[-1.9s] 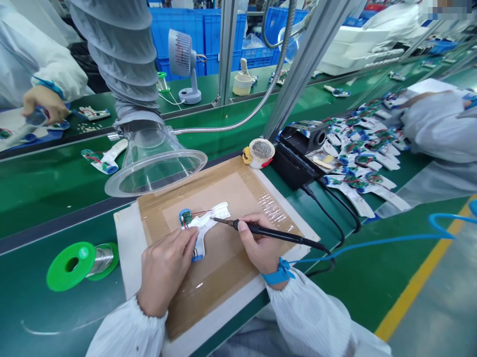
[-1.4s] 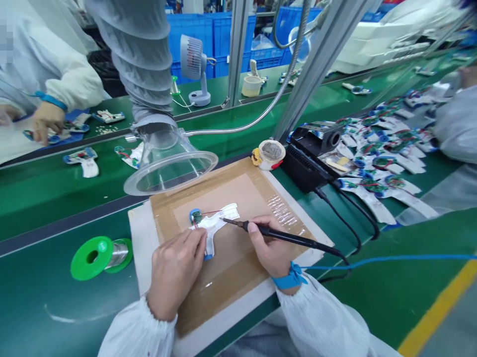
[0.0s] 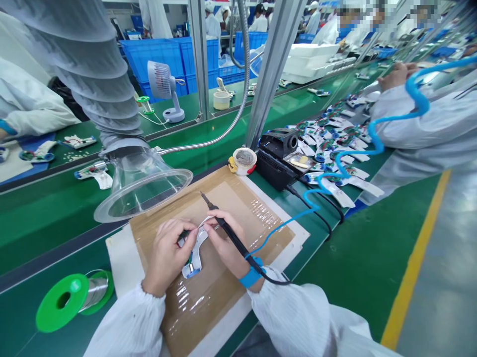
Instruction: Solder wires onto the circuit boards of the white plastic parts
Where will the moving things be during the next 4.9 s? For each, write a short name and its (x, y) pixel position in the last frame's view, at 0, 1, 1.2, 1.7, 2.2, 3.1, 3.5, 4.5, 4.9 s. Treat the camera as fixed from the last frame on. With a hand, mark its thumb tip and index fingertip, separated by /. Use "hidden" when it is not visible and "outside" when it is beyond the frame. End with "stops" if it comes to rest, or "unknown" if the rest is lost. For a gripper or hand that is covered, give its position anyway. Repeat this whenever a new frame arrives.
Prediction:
black soldering iron: (230, 232) (226, 235) (225, 227) (235, 230) (254, 241) (254, 241) (254, 240) (239, 223) (251, 231)
white plastic part with circuit board: (196, 246) (196, 244) (197, 238) stops
right hand: (207, 225)/(206, 214) (205, 234)/(203, 218) (209, 236)/(204, 210) (218, 223)/(210, 212) (235, 234)/(232, 230) (236, 234)/(233, 230) (236, 233)/(234, 226) (219, 217)/(215, 207) (234, 226)/(230, 222)

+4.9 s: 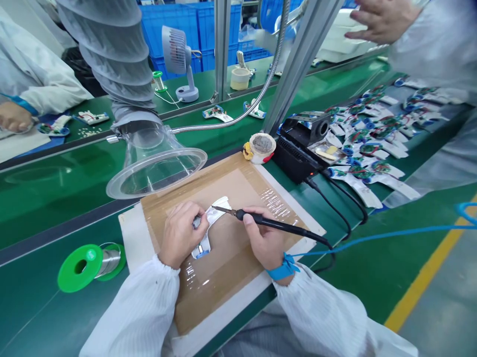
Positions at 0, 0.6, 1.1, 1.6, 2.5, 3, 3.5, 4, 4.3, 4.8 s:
black soldering iron: (265, 221) (262, 222) (262, 223) (263, 222) (269, 219) (253, 175) (195, 141) (193, 133) (203, 130) (215, 143)
white plastic part with circuit board: hidden (181, 103) (181, 103) (181, 103) (181, 103) (181, 103) (181, 103) (181, 103) (190, 105) (195, 122)
right hand: (246, 214)/(242, 210) (241, 216)/(238, 213) (241, 216)/(238, 213) (242, 216)/(239, 213) (254, 210)/(250, 199) (238, 169)/(230, 168) (186, 121)/(188, 119) (184, 137)/(184, 128) (199, 141)/(196, 131) (216, 145)/(208, 134)

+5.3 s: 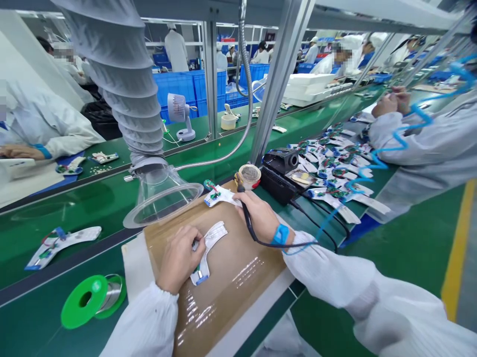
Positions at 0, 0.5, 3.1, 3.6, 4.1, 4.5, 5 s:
black soldering iron: (245, 210) (281, 251) (254, 229) (226, 223) (260, 250) (262, 255) (253, 270)
white plastic part with circuit board: (206, 247) (87, 224) stops
white plastic part with circuit board: (221, 195) (246, 227) (223, 223) (196, 226) stops
white plastic part with circuit board: (61, 244) (61, 244) hidden (188, 280) stops
left hand: (202, 237)/(201, 244) (207, 286)/(176, 240) unknown
right hand: (239, 206)/(232, 199) (263, 249)/(265, 236) (245, 227)/(237, 219) (212, 219)/(210, 208) (242, 243)/(237, 233) (246, 249)/(244, 243) (231, 267)/(229, 263)

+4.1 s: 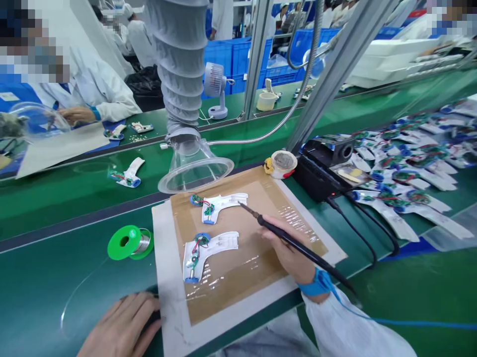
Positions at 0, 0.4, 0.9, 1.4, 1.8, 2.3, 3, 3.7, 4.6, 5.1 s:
black soldering iron: (285, 237) (285, 243) (273, 255) (266, 255) (265, 255) (267, 256) (268, 259) (271, 261) (216, 253) (235, 247)
thin solder wire: (67, 307) (50, 332) (99, 319) (101, 315) (98, 316) (101, 312) (100, 314) (58, 301) stops
right hand: (266, 226)/(261, 216) (269, 233)/(267, 227) (250, 246)/(248, 242) (245, 249)/(243, 245) (245, 249)/(244, 245) (246, 250)/(245, 245) (246, 252)/(244, 249) (250, 252)/(247, 242) (206, 243)/(196, 232) (214, 240)/(212, 227)

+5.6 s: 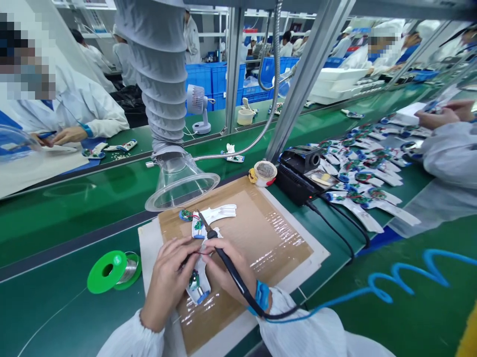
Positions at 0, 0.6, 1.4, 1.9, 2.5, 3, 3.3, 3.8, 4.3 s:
black soldering iron: (224, 258) (230, 256) (230, 256) (233, 261) (237, 265) (241, 269) (250, 272) (281, 276) (277, 275)
white plastic part with circuit board: (198, 278) (210, 272) (205, 278) (205, 278) (208, 279) (215, 269) (218, 265) stops
left hand: (197, 254)/(202, 248) (200, 255)/(199, 255) (204, 254)/(203, 260) (204, 254)/(204, 264) (206, 263)/(205, 269) (209, 258)/(211, 265) stops
right hand: (207, 256)/(204, 243) (207, 252)/(208, 236) (211, 254)/(209, 245) (215, 259)/(212, 248) (223, 266)/(216, 253) (226, 265)/(221, 251) (236, 265)/(230, 253) (260, 265)/(254, 263) (254, 266)/(249, 264)

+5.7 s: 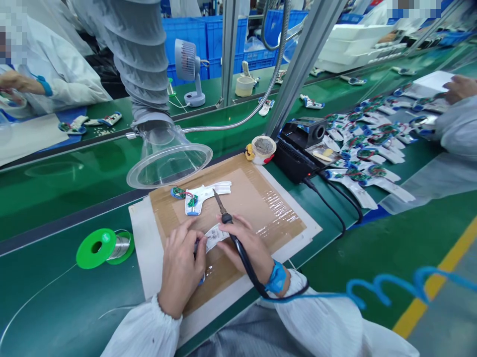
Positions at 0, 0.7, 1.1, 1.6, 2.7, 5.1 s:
black soldering iron: (236, 241) (233, 240) (233, 240) (273, 247) (266, 248) (247, 203)
white plastic part with circuit board: (209, 242) (211, 241) (212, 240) (212, 239) (212, 239) (4, 209)
left hand: (204, 237)/(205, 242) (205, 235)/(205, 241) (205, 235)/(205, 242) (205, 234)/(205, 241) (205, 234)/(205, 242) outside
right hand: (221, 240)/(216, 228) (220, 237)/(214, 224) (220, 237)/(213, 223) (250, 238)/(245, 232) (246, 239)/(241, 237) (222, 201)/(223, 191)

